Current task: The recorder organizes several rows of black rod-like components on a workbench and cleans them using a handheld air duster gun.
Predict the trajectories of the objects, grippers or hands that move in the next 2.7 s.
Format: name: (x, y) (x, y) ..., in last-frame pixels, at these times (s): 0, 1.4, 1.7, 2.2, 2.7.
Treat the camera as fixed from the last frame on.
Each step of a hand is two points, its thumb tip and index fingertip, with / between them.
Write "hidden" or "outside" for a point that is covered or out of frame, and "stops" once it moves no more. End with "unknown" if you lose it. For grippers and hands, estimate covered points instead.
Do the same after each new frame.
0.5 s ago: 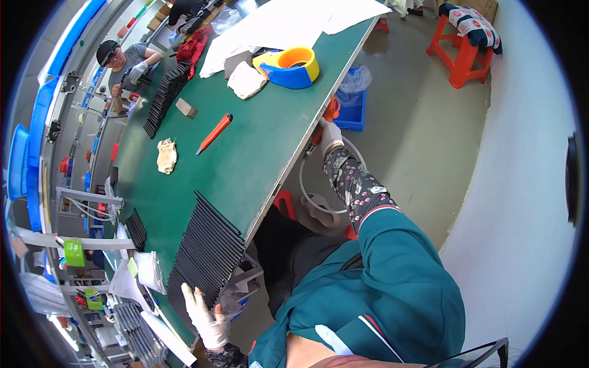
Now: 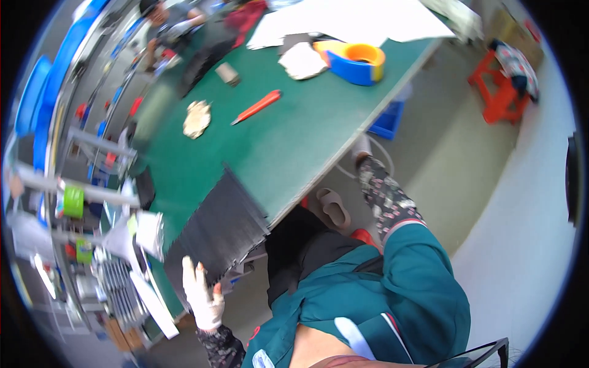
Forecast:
left hand: (215, 286)/(195, 269) (183, 287)/(169, 281) stops
right hand: (332, 138)/(333, 136) (168, 227)/(161, 224) (173, 222)/(167, 221) (165, 221)/(166, 219) (122, 198)/(127, 198)

